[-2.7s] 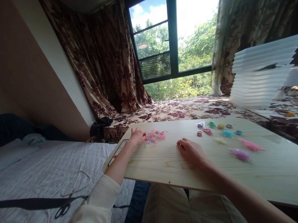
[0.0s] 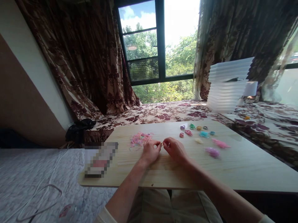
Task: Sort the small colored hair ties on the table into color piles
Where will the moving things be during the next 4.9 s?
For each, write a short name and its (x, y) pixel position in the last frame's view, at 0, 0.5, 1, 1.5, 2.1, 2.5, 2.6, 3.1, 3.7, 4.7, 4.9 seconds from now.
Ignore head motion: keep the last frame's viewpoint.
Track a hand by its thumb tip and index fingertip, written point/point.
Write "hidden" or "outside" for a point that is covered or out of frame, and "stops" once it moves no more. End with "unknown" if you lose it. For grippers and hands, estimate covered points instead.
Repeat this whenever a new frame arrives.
yellow hair tie: (162, 144) (202, 124) (197, 128) (197, 129) (197, 129) hidden hidden hidden hidden hidden hidden
left hand: (160, 144)/(162, 145) (157, 144)/(160, 143) (157, 144)/(159, 144) (157, 144)/(159, 145) (154, 143)/(157, 144) (150, 144)/(152, 144) (148, 143)/(150, 143) (141, 143)/(143, 141) (141, 144)/(145, 144) stops
right hand: (164, 142)/(163, 145) (202, 124)/(202, 125) (197, 127)/(198, 127) (197, 128)/(198, 127) (199, 122)/(199, 123) (166, 144)/(165, 147) (164, 145)/(163, 148) stops

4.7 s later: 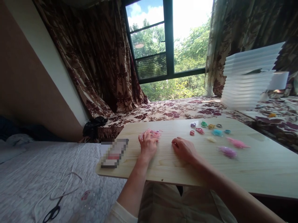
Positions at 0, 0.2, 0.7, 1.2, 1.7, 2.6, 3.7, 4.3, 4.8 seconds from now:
thin purple hair tie: hidden hidden hidden hidden hidden (169, 144) (231, 147) hidden hidden
left hand: (153, 141)/(159, 141) (151, 140)/(156, 140) (155, 141)/(157, 143) (157, 141)/(158, 143) (158, 141)/(159, 142) (167, 143)/(168, 145) (165, 143)/(168, 145) (154, 141)/(156, 141) (156, 140)/(157, 140)
right hand: (175, 143)/(172, 145) (175, 143)/(172, 145) (175, 143)/(172, 145) (174, 143)/(172, 145) (174, 143)/(172, 145) (173, 144)/(171, 146) (233, 146)/(231, 149) (194, 145)/(192, 148) (174, 146)/(172, 148)

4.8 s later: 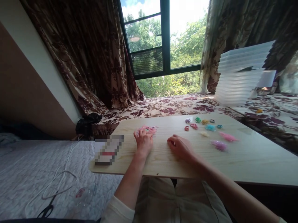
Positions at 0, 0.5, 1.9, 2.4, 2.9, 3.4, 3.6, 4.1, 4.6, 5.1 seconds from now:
thin purple hair tie: hidden hidden hidden (166, 141) (169, 140) (224, 140) (223, 143) hidden hidden hidden
left hand: (152, 136)/(152, 136) (153, 136)/(154, 139) (160, 139)/(161, 141) (164, 140)/(165, 142) (160, 139)/(162, 140) (159, 139)/(162, 140) (159, 139)/(161, 141) (156, 138)/(159, 140) (147, 134)/(149, 134) (151, 131)/(151, 131)
right hand: (170, 141)/(168, 143) (170, 141)/(168, 144) (170, 141)/(167, 139) (170, 140)/(167, 142) (172, 139)/(170, 142) (224, 139)/(223, 142) (225, 141)/(224, 145) (194, 138)/(192, 141) (172, 137)/(169, 138) (172, 138)/(169, 140)

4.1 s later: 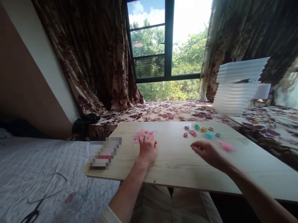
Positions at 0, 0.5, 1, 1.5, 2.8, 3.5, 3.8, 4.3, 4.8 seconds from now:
thin pink hair tie: hidden hidden hidden hidden hidden hidden (159, 140) (163, 145) (167, 145)
left hand: (155, 143)/(157, 145) (146, 138)/(148, 138) (149, 135)/(150, 136) (154, 134)/(157, 134) (154, 136)/(154, 137) (152, 135)/(153, 137) (157, 140)/(159, 141) (160, 145)/(163, 146) (159, 145)/(161, 146)
right hand: (193, 146)/(191, 148) (171, 143)/(167, 144) (170, 144)/(168, 145) (170, 144)/(168, 146) (170, 145)/(168, 146) (170, 144)/(168, 146) (170, 144)/(167, 144) (169, 144)/(166, 143) (169, 144)/(167, 147)

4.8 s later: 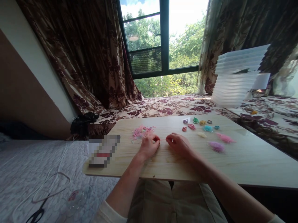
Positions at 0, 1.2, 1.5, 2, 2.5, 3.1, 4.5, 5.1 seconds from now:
thin pink hair tie: (165, 139) (229, 137) hidden hidden hidden hidden hidden hidden
thin pink hair tie: hidden (162, 141) (161, 141) (164, 143) (167, 143) (219, 135) hidden hidden
left hand: (158, 141)/(160, 141) (159, 142)/(162, 141) (159, 142)/(161, 142) (162, 141)/(164, 143) (165, 141)/(166, 143) (171, 141)/(172, 143) (140, 138)/(142, 139) (151, 133)/(153, 135)
right hand: (168, 139)/(166, 141) (230, 136)/(228, 139) (231, 135)/(228, 136) (170, 145)/(168, 145) (170, 143)/(168, 146) (219, 135)/(217, 136) (164, 141)/(161, 143) (164, 142)/(161, 144)

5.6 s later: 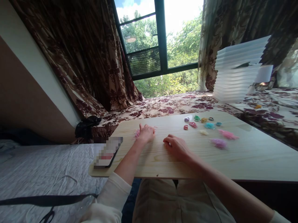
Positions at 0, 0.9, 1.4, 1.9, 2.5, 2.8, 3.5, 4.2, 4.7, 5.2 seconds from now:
thin pale yellow hair tie: hidden (163, 139) (165, 140) (199, 127) (204, 130) hidden hidden hidden hidden hidden
left hand: (154, 132)/(154, 136) (161, 140)/(162, 142) (157, 138)/(159, 140) (157, 138)/(159, 139) (155, 137)/(157, 138) (147, 136)/(149, 137) (139, 137)/(141, 140) (140, 140)/(142, 144) (139, 141)/(141, 145) (157, 141)/(158, 144)
right hand: (166, 142)/(163, 143) (167, 140)/(163, 139) (168, 139)/(166, 142) (199, 127)/(197, 129) (206, 128)/(205, 130) (183, 134)/(183, 137) (169, 138)/(168, 140) stops

